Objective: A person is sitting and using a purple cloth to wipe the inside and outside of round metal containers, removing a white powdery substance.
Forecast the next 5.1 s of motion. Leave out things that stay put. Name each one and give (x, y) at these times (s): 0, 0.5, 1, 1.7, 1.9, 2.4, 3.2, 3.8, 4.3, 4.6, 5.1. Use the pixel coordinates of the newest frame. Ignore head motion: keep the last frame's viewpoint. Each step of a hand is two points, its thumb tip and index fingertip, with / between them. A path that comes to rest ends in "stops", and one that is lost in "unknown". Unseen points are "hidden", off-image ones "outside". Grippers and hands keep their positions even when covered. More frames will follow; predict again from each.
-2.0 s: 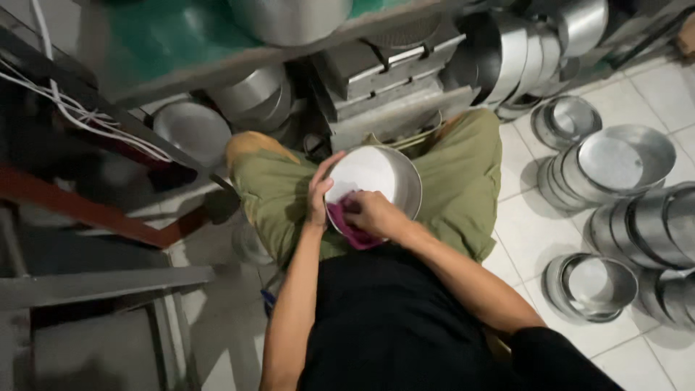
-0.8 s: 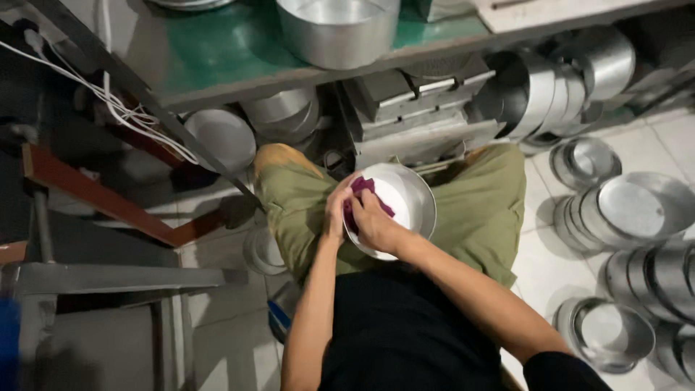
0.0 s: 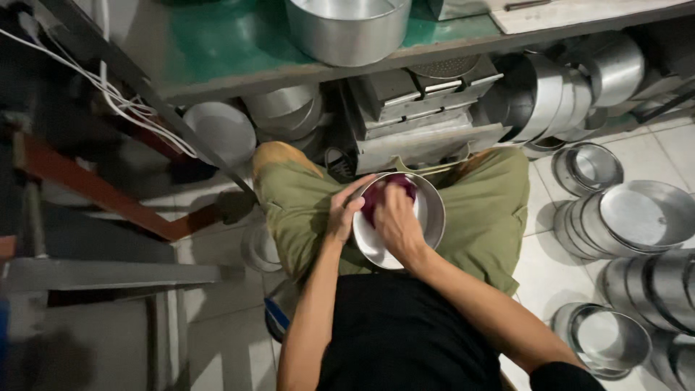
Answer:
purple cloth: (387, 197) (379, 204) (417, 224) (361, 230) (365, 198) (378, 263) (379, 207) (406, 196) (399, 197) (402, 243) (384, 202)
left hand: (364, 205)/(375, 181) (360, 205)/(372, 184) (372, 212)/(382, 183) (358, 210)/(374, 182) (348, 199)/(372, 184) (360, 202)/(380, 186) (369, 209)/(375, 186) (370, 217)/(374, 183) (371, 214)/(377, 181) (375, 216)/(380, 183) (373, 210)/(378, 184)
right hand: (382, 220)/(385, 210) (379, 236)/(365, 209) (418, 233)/(422, 223) (359, 233)/(359, 238) (368, 192)/(366, 196) (378, 265)/(391, 264) (378, 233)/(369, 219) (405, 220)/(398, 194) (397, 220)/(393, 200) (417, 244)/(416, 242) (394, 206)/(392, 188)

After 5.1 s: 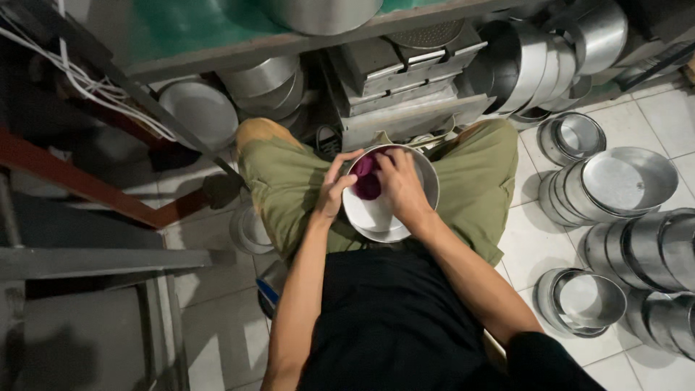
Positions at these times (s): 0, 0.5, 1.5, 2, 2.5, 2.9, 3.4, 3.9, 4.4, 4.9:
purple cloth: (369, 176) (354, 204) (352, 178) (357, 183) (405, 197) (353, 187) (375, 218) (359, 193) (384, 182) (390, 193)
left hand: (358, 184)/(362, 158) (349, 174)/(356, 153) (343, 176)/(353, 153) (343, 175)/(355, 156) (354, 183)/(366, 156) (351, 178)/(363, 156) (353, 179)/(364, 156) (349, 177)/(358, 156) (355, 180)/(361, 156) (355, 180)/(361, 156)
right hand: (379, 179)/(377, 162) (364, 223)/(345, 215) (355, 185)/(352, 176) (349, 205)/(341, 199) (404, 205)/(395, 201) (356, 204)/(346, 191) (379, 233)/(366, 229) (361, 217)/(344, 211) (386, 204)/(377, 176) (382, 205)/(395, 192)

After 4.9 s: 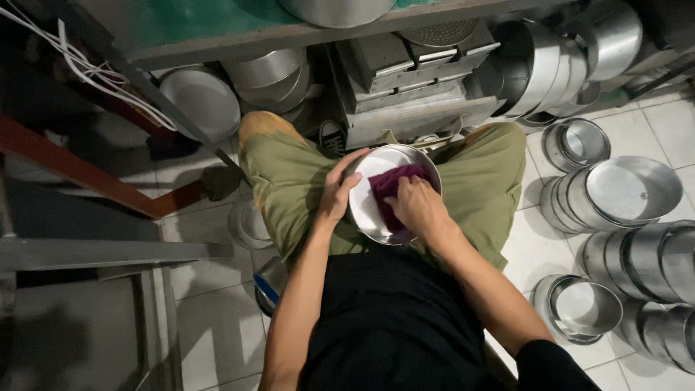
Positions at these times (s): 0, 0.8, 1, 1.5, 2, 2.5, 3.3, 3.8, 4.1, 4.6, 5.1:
purple cloth: (396, 193) (385, 174) (364, 186) (391, 172) (404, 206) (375, 217) (395, 213) (369, 200) (395, 210) (375, 208) (367, 189)
left hand: (362, 180)/(369, 155) (361, 180)/(365, 154) (356, 179)/(365, 156) (361, 184)/(368, 156) (361, 187)/(370, 158) (358, 185)/(369, 156) (357, 189)/(370, 157) (354, 188)/(364, 156) (355, 192)/(373, 154) stops
right hand: (387, 206)/(401, 192) (389, 188)/(391, 169) (362, 218)/(355, 208) (391, 184)/(389, 166) (415, 208)/(403, 204) (383, 231)/(372, 229) (397, 224)/(385, 222) (367, 229)/(357, 217) (406, 216)/(395, 206) (383, 230)/(366, 220) (368, 212)/(356, 199)

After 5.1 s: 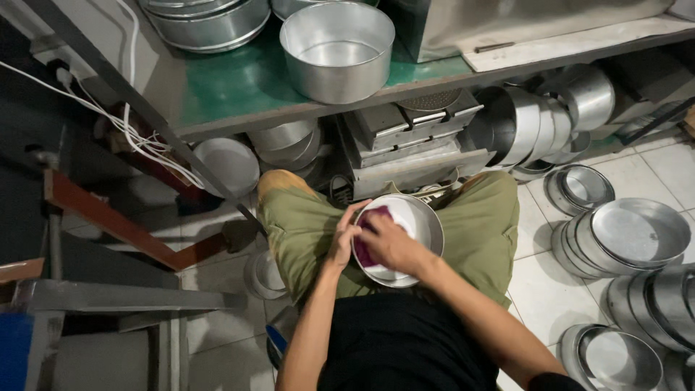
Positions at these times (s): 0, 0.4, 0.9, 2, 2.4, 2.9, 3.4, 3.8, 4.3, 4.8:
purple cloth: (370, 234) (377, 254) (403, 234) (374, 254) (368, 230) (378, 249) (393, 216) (377, 246) (388, 215) (402, 219)
left hand: (362, 236)/(372, 204) (366, 222)/(372, 202) (373, 227)/(374, 203) stops
right hand: (372, 255)/(360, 243) (384, 277)/(367, 271) (398, 256)/(408, 224) (384, 268)/(374, 251) (368, 252)/(368, 236) (380, 265)/(374, 246) (395, 228)/(395, 209) (381, 270)/(371, 262) (392, 233)/(382, 227) (415, 237)/(406, 223)

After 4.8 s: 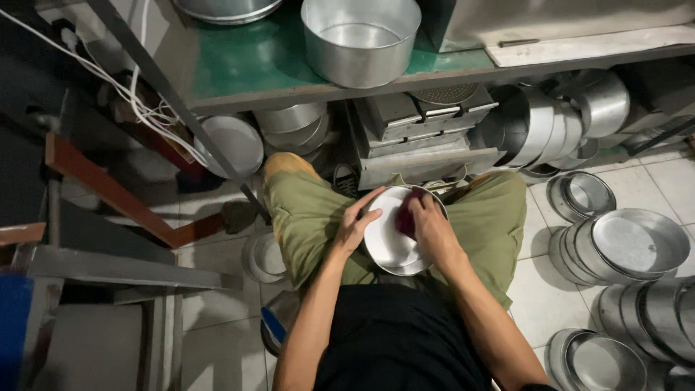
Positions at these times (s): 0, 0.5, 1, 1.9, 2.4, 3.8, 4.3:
purple cloth: (409, 213) (392, 242) (389, 212) (383, 234) (410, 215) (363, 229) (364, 223)
left hand: (384, 216)/(386, 194) (382, 216)/(384, 193) (383, 217)/(385, 195) (381, 218)/(383, 193) (381, 218)/(382, 191) (363, 212)/(369, 193) (363, 212)/(376, 193)
right hand: (422, 232)/(414, 218) (399, 265)/(393, 260) (385, 238)/(379, 223) (387, 261)/(376, 246) (414, 238)/(414, 221) (368, 255)/(358, 226) (373, 249)/(370, 209)

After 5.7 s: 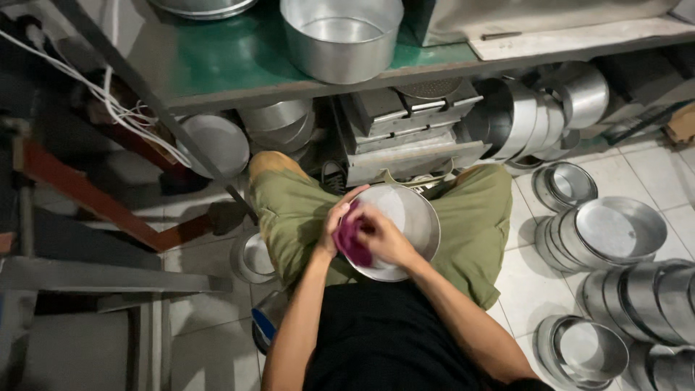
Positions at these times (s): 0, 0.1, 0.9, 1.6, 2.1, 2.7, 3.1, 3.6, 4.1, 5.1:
purple cloth: (352, 237) (359, 214) (367, 258) (376, 211) (373, 257) (380, 264) (362, 224) (376, 263) (362, 243) (359, 227)
left hand: (352, 215)/(370, 193) (351, 211)/(370, 192) (349, 215)/(354, 195) (368, 213)/(377, 192) (363, 214)/(374, 194) (361, 214)/(374, 195) (361, 211)/(376, 196) (359, 209)/(366, 192) (358, 204)/(372, 192) (361, 205)/(377, 192)
right hand: (351, 242)/(342, 224) (369, 216)/(366, 199) (372, 270)/(359, 255) (382, 218)/(387, 196) (376, 268)/(363, 254) (377, 278)/(366, 265) (370, 220)/(370, 203) (381, 277)/(365, 257) (360, 247)/(357, 230) (360, 229)/(362, 220)

